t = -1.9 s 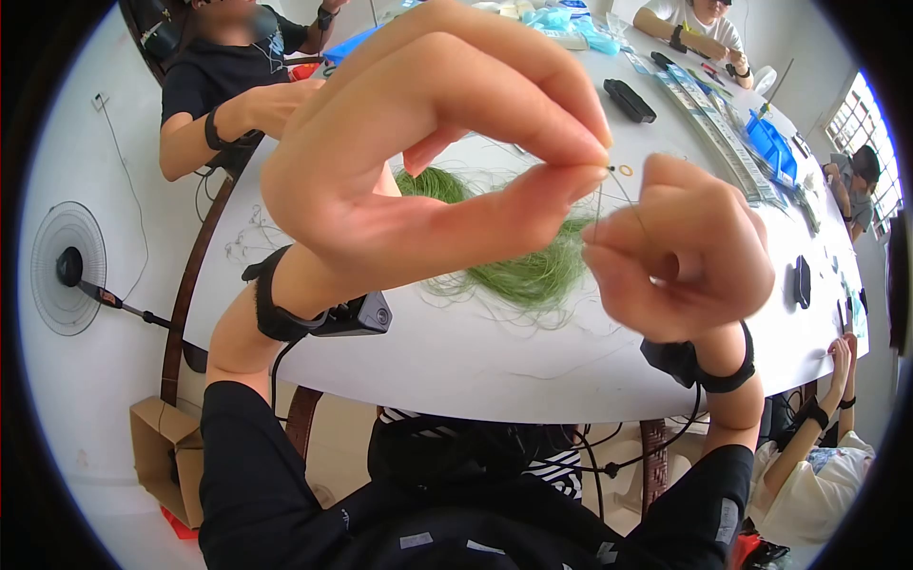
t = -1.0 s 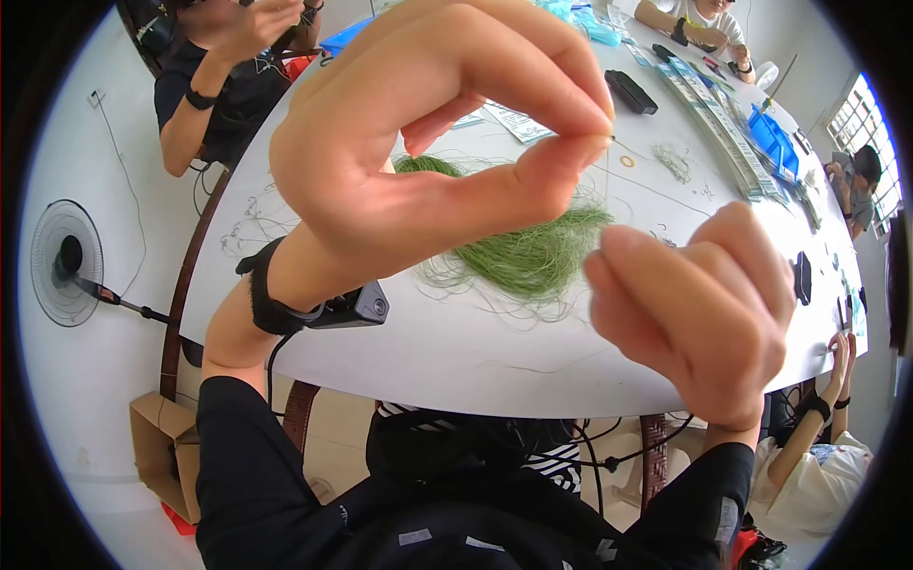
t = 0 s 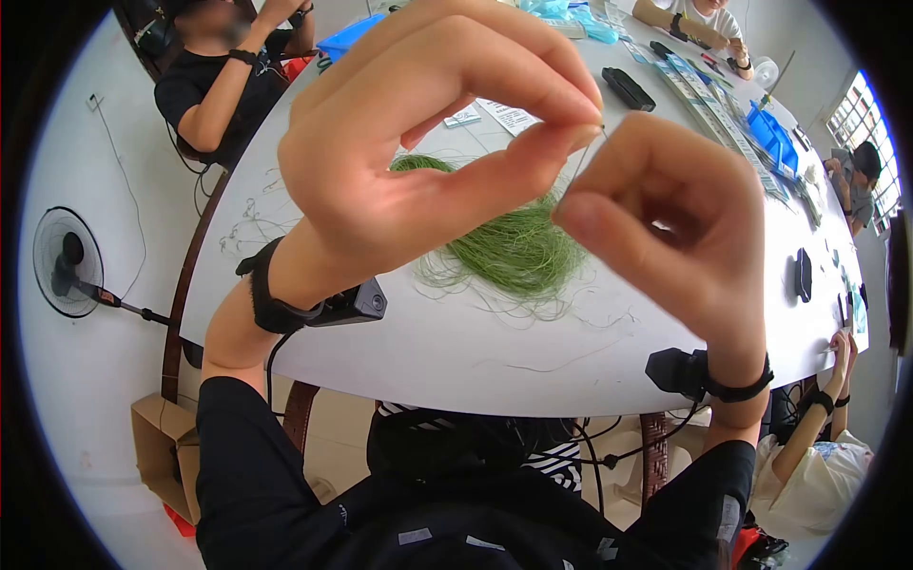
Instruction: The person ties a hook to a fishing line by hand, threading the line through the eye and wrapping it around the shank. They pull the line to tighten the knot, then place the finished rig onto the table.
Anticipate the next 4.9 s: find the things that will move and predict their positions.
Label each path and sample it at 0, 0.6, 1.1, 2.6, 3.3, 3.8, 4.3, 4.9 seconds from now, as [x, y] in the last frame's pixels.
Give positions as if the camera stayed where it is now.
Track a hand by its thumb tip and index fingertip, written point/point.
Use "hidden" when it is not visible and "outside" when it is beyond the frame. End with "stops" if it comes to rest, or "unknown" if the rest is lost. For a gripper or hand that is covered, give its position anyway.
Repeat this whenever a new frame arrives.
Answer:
small dark fishing hook: [601, 128] [628, 193] [578, 98] [588, 123] [612, 155] [602, 156] [592, 142] [598, 166]
single strand of green fishing line: [579, 167] [634, 149] [582, 139] [568, 146] [616, 166] [611, 163] [607, 152] [605, 146]
left hand: [540, 131]/[551, 98] [569, 174]/[596, 162] [539, 100]/[552, 84] [543, 105]/[557, 102] [555, 147]/[570, 131] [550, 132]/[566, 131] [558, 127]/[570, 118] [553, 147]/[567, 144]
right hand: [572, 227]/[586, 222] [660, 118]/[662, 99] [594, 191]/[602, 180] [566, 171]/[567, 172] [589, 130]/[567, 140] [643, 155]/[635, 161] [559, 152]/[547, 185] [632, 115]/[621, 122]

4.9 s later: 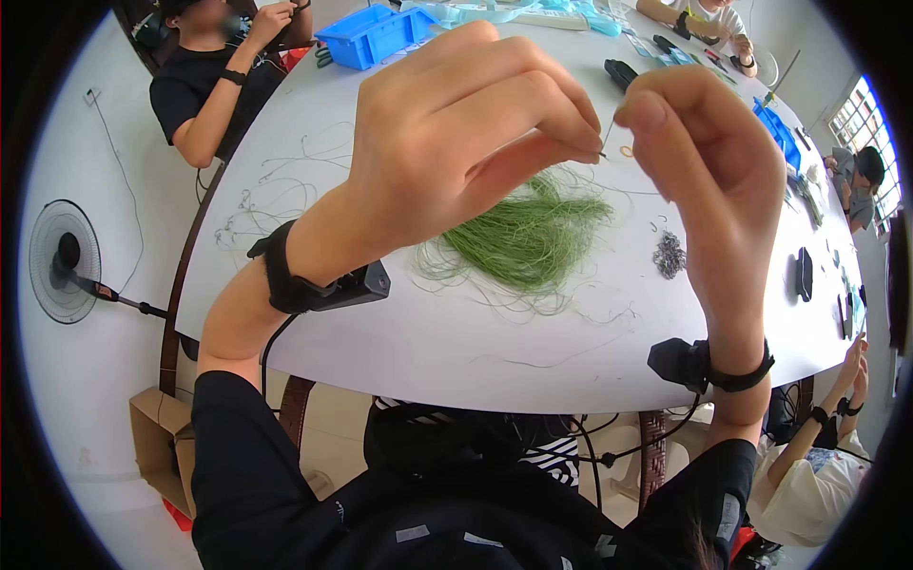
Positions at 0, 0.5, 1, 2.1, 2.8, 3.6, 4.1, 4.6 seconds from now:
small dark fishing hook: [602, 155] [574, 79] hidden [548, 64] [593, 126] hidden hidden hidden
single strand of green fishing line: [609, 134] [553, 112] hidden [586, 57] [595, 125] [603, 75] hidden hidden
left hand: [554, 135]/[569, 132] [534, 80]/[527, 53] outside [514, 53]/[530, 43] [536, 110]/[557, 100] [526, 59]/[534, 42] outside outside
right hand: [639, 101]/[627, 108] [536, 147]/[538, 160] [654, 101]/[602, 51] [653, 89]/[642, 46] [597, 137]/[597, 112] [658, 95]/[656, 73] [802, 57]/[796, 44] [831, 76]/[821, 79]

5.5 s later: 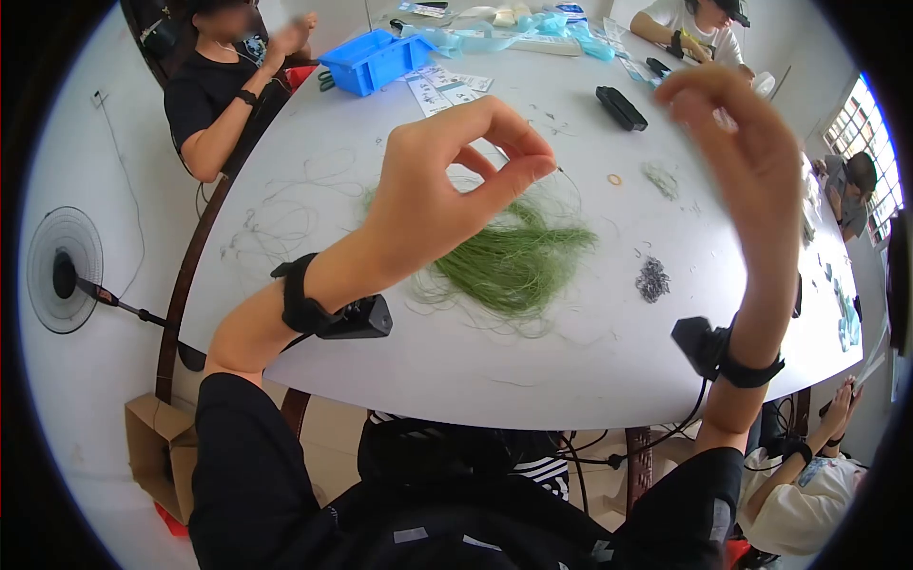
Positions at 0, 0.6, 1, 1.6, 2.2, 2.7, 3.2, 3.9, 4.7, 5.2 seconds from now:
small dark fishing hook: [558, 168] [582, 185] [587, 213] [595, 234] [598, 260] [607, 261] [591, 253] [598, 231] stops
single strand of green fishing line: [576, 192] [589, 192] [588, 222] [601, 240] [605, 259] [613, 261] [601, 253] [614, 236] [585, 263] [596, 220]
left hand: [541, 163]/[537, 155] [542, 184]/[537, 161] [536, 209]/[549, 190] [554, 233]/[556, 214] [551, 257]/[573, 253] [558, 277]/[573, 253] [556, 271]/[557, 226] [546, 231]/[565, 191] [513, 203]/[542, 207] [506, 214]/[548, 206]
right hand: [682, 107]/[660, 94] [604, 202]/[604, 180] [606, 224]/[608, 196] [608, 260]/[613, 224] [600, 274]/[614, 249] [602, 280]/[627, 247] [611, 260]/[621, 231] [614, 260]/[624, 227] [603, 248]/[611, 229] [609, 231]/[619, 212]

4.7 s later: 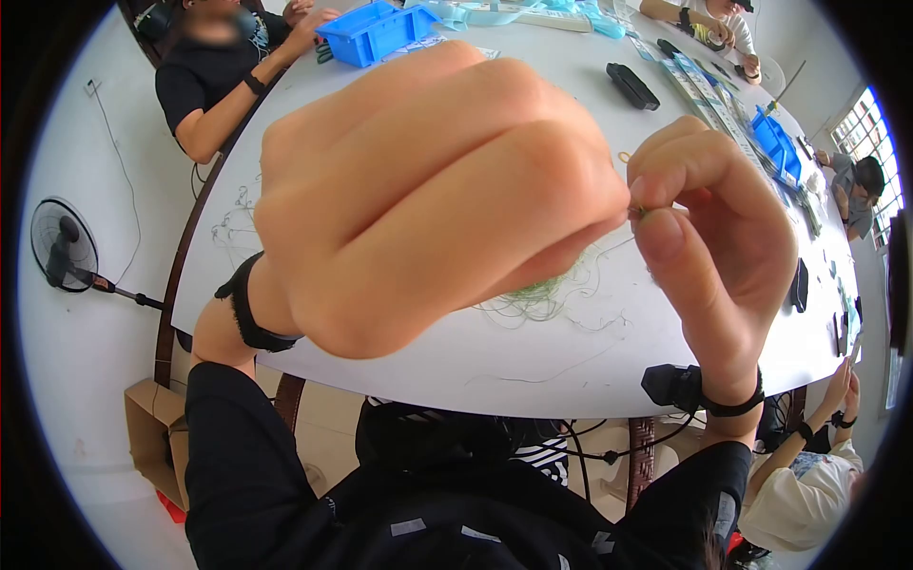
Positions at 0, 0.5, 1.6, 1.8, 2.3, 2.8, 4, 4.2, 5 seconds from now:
single strand of green fishing line: [616, 245] [628, 195] [623, 234] [621, 238] [645, 226] [631, 230] [656, 215] [654, 216] [648, 222]
left hand: [530, 172]/[570, 175] [520, 185]/[574, 175] [501, 189]/[559, 176] [500, 197]/[582, 178] [509, 196]/[594, 184] [529, 192]/[602, 183] [500, 191]/[562, 174] [540, 207]/[594, 191] [523, 208]/[588, 193]
right hand: [640, 229]/[643, 207] [639, 210]/[656, 188] [646, 225]/[684, 173] [634, 236]/[669, 187] [651, 227]/[667, 193] [660, 224]/[661, 183] [651, 230]/[673, 176] [640, 240]/[645, 195] [664, 241]/[664, 190]

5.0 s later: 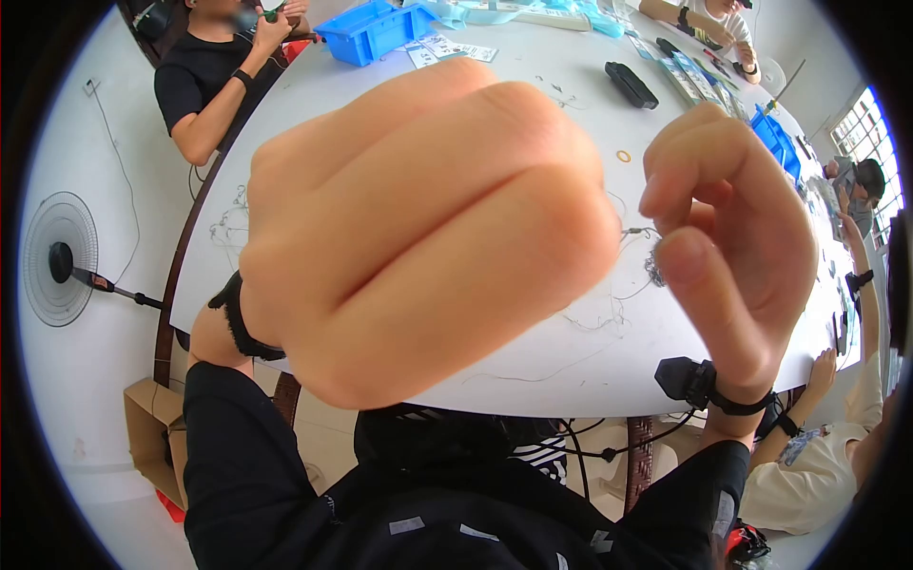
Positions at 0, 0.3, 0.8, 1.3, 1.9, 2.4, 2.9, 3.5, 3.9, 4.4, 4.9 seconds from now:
small dark fishing hook: [631, 231] [615, 207] [619, 334] hidden hidden hidden hidden hidden [491, 181] [485, 178] [492, 183]
single strand of green fishing line: [646, 231] [669, 212] [632, 382] [706, 296] hidden hidden hidden hidden [494, 193] [486, 189] [494, 192]
left hand: [520, 214]/[586, 203] [510, 178]/[555, 185] [580, 304]/[579, 287] [614, 263]/[618, 256] [637, 242]/[653, 237] [536, 121]/[545, 133] [434, 161]/[444, 157] [447, 130]/[503, 154] [482, 182]/[484, 184] [479, 176]/[471, 182] [482, 181]/[484, 189]
right hand: [662, 252]/[663, 198] [727, 226]/[734, 209] [682, 288]/[686, 289] [742, 247]/[746, 224] unknown

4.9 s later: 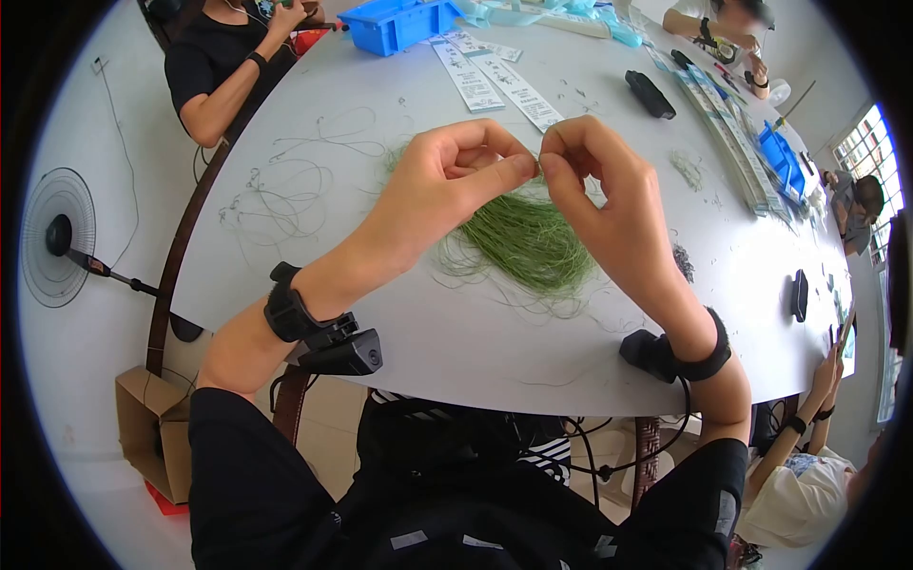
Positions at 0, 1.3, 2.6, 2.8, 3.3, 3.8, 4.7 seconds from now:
small dark fishing hook: [538, 165] [501, 118] [544, 190] [545, 188] [547, 190] [527, 151] [537, 161]
single strand of green fishing line: [539, 174] hidden [555, 186] [553, 183] [536, 179] [521, 175] [546, 183]
left hand: [530, 162]/[528, 171] [494, 106]/[494, 113] [515, 179]/[524, 173] [515, 182]/[525, 173] [520, 178]/[531, 184] [506, 145]/[505, 135] [515, 154]/[514, 152]
right hand: [551, 165]/[554, 157] [527, 185]/[490, 236] [583, 174]/[594, 145] [583, 182]/[592, 160] [574, 174]/[581, 156] [527, 203]/[535, 200] [580, 209]/[573, 200]

